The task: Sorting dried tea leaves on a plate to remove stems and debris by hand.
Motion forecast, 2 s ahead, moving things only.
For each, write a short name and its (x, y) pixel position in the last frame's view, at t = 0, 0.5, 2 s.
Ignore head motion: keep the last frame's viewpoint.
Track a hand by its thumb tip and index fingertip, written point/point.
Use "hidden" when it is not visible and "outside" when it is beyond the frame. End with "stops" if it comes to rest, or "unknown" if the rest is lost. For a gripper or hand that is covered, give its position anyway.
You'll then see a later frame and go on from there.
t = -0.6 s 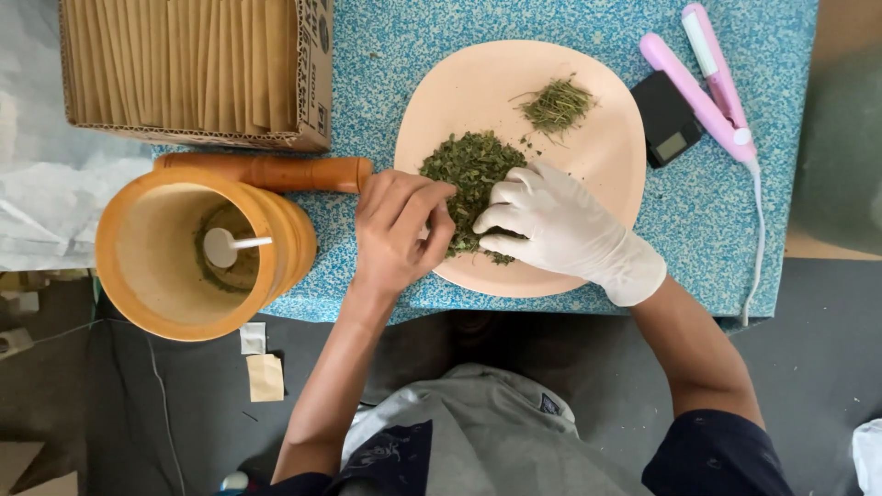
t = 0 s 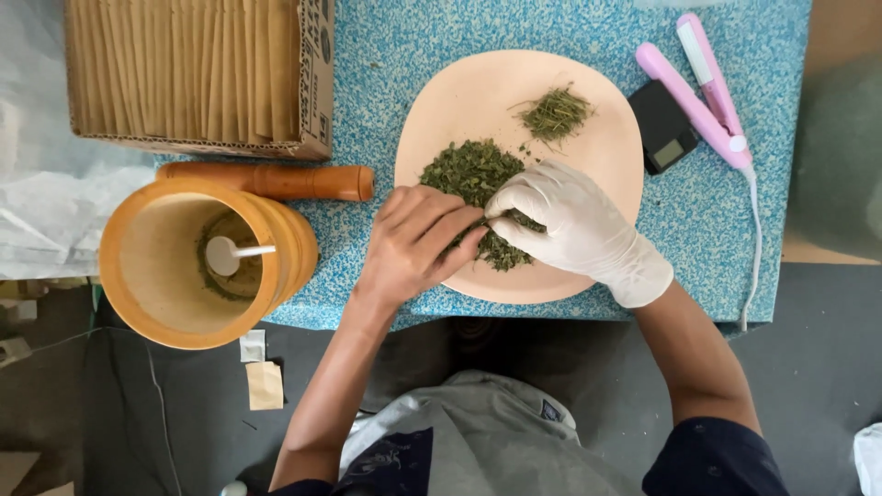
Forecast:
right hand: (490, 218)/(498, 212) (489, 215)/(502, 212) (492, 212)/(487, 192)

